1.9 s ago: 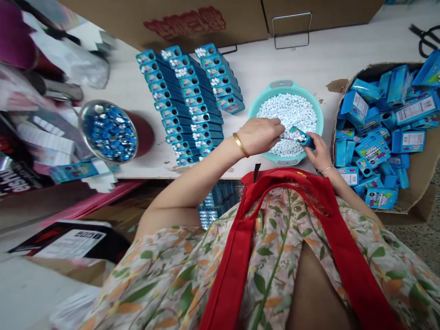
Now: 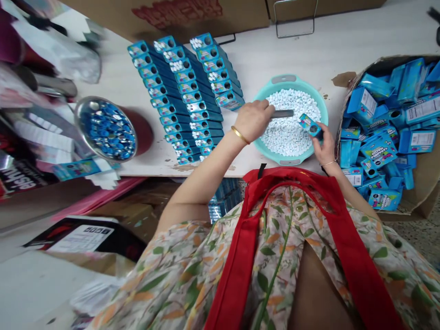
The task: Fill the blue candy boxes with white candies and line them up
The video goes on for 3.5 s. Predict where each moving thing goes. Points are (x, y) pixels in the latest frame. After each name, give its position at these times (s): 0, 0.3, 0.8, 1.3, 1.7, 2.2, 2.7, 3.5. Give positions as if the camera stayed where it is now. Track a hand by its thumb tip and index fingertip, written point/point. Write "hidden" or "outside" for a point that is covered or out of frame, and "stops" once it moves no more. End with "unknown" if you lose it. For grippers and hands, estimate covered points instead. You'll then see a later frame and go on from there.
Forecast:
metal scoop: (281, 114) (291, 133) (290, 130) (294, 120) (293, 126) (291, 131) (300, 126) (295, 137)
blue candy box: (311, 126) (322, 121) (310, 125) (307, 130) (323, 119) (312, 122) (304, 126) (319, 118)
left hand: (272, 121)/(276, 119) (289, 136)/(293, 133) (277, 134)/(281, 130) (277, 120)/(281, 123) (289, 131)/(293, 129) (280, 135)/(283, 130) (288, 127)/(287, 132) (286, 140)/(289, 136)
right hand: (311, 137)/(314, 123) (320, 133)/(326, 118) (311, 135)/(313, 122) (307, 137)/(307, 124) (320, 131)/(327, 118) (313, 133)/(316, 120) (306, 137)/(306, 124) (318, 128)/(322, 116)

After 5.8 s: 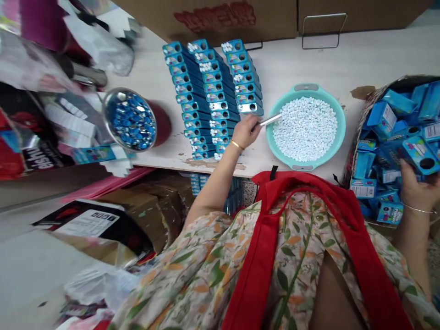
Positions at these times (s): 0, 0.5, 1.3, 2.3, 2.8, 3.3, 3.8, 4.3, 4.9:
metal scoop: (270, 120) (310, 136) (314, 140) (307, 136) (312, 139) (291, 133) (307, 143) (317, 138) (304, 143)
blue candy box: hidden (336, 164) (318, 141) (336, 141) (316, 139) (331, 136) (335, 133) (317, 138) (332, 132)
left hand: (263, 127)/(262, 121) (308, 141)/(310, 137) (303, 141)/(304, 139) (297, 140)/(300, 135) (301, 142)/(303, 140) (286, 132)/(289, 132) (297, 144)/(300, 140) (307, 135)/(306, 140) (302, 147)/(304, 144)

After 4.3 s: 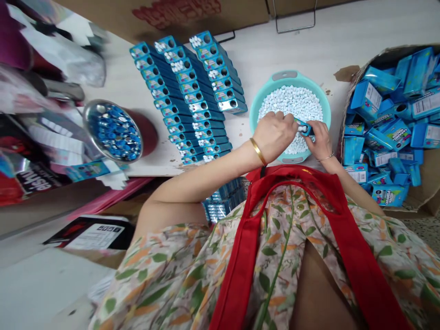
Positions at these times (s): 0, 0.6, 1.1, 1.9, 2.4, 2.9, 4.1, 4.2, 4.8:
metal scoop: (300, 127) (294, 134) (293, 127) (294, 129) (289, 126) (289, 124) (235, 110) (229, 107) (286, 140)
blue candy box: (304, 127) (317, 119) (308, 123) (318, 117) (310, 121) (303, 133) (234, 116) stops
left hand: (290, 126)/(290, 131) (292, 139)/(295, 135) (282, 131)/(285, 127) (289, 132)/(291, 131) (279, 133)/(282, 129) (283, 133)/(284, 123) (234, 124)/(229, 113) (234, 120)/(226, 108) (282, 143)/(283, 140)
right hand: (302, 134)/(303, 123) (315, 128)/(323, 115) (308, 131)/(312, 120) (316, 127)/(323, 115) (309, 129)/(314, 117) (297, 136)/(300, 125) unknown

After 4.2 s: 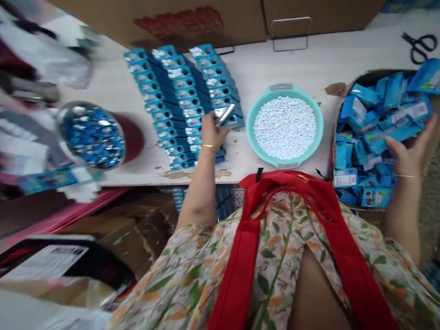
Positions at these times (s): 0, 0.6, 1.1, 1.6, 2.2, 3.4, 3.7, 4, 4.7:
metal scoop: (225, 115) (280, 148) (290, 139) (286, 136) (261, 116) (298, 136) (274, 122) (288, 139) (292, 136)
blue candy box: hidden (319, 170) (318, 153) (304, 139) (307, 135) (300, 135) (311, 129) (316, 126) (301, 134)
left hand: (229, 128)/(221, 116) (277, 150)/(277, 148) (291, 141)/(292, 136) (277, 140)/(278, 134) (256, 120)/(259, 122) (285, 138)/(288, 137) (266, 127)/(270, 124) (284, 143)/(287, 141) (281, 140)/(285, 137)
right hand: (385, 141)/(418, 114) (332, 170)/(318, 157) (316, 161)/(321, 150) (303, 148)/(308, 138) (305, 142)/(310, 134) (303, 143)/(302, 133) (309, 139)/(314, 129) (311, 136)/(320, 127) (304, 142)/(305, 131)

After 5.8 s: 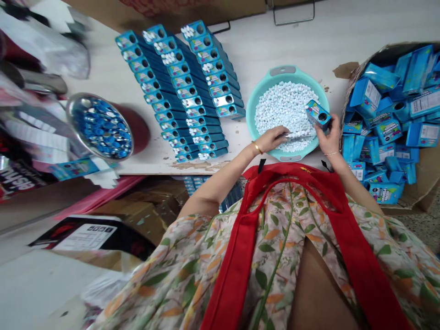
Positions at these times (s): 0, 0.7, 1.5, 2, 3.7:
metal scoop: (296, 135) (288, 97) (291, 130) (302, 126) (244, 117)
blue candy box: (318, 115) (309, 121) (320, 115) (304, 124) (231, 119)
left hand: (287, 139)/(289, 135) (275, 106)/(279, 106) (280, 135)/(283, 130) (286, 130)/(288, 130) (238, 128)/(238, 122)
right hand: (314, 127)/(323, 115) (309, 131)/(313, 120) (314, 126)/(323, 115) (304, 133)/(305, 121) (388, 124)/(399, 115)

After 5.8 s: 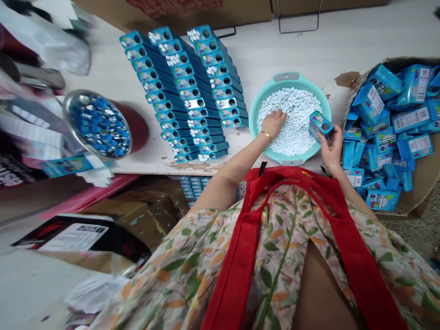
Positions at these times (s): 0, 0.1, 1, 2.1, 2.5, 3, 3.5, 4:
metal scoop: (284, 115) (287, 121) (302, 131) (293, 136) (303, 127) (258, 120) (257, 108) (277, 115)
blue candy box: hidden (322, 126) (305, 129) (304, 128) (304, 127) (316, 122) (326, 117) (326, 119)
teal basin of white candies: (289, 119) (289, 119) (289, 119) (289, 119) (289, 119) (289, 118) (298, 114) (293, 116)
left hand: (280, 119)/(284, 118) (285, 126)/(290, 125) (291, 132)/(293, 132) (284, 140)/(285, 135) (290, 131)/(293, 133) (258, 132)/(250, 131) (264, 127)/(261, 124) (271, 121)/(274, 120)

